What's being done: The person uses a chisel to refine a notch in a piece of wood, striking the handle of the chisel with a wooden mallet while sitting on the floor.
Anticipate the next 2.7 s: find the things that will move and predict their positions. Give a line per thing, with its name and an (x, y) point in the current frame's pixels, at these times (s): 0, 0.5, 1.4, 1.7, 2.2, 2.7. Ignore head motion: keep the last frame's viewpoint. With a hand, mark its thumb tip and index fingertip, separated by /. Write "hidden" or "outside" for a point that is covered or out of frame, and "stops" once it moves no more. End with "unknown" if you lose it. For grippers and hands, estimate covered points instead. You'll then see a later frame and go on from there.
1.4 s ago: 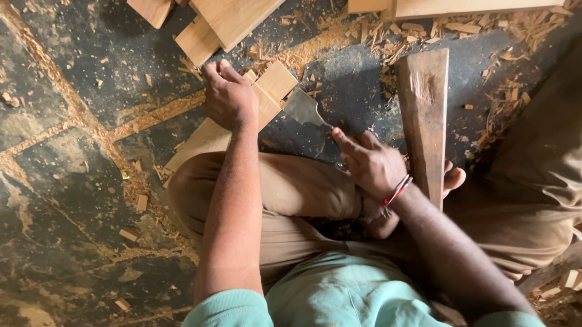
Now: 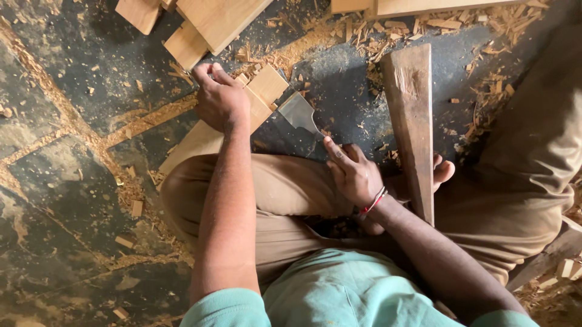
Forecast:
wide-bladed metal chisel: (316, 129) (312, 132) (315, 117) (309, 126) (307, 124) (296, 113)
right hand: (332, 165)/(327, 138) (327, 165)/(322, 137) (329, 153)/(325, 124) (325, 158)/(317, 131) (324, 155)/(314, 129) (312, 144)/(302, 115)

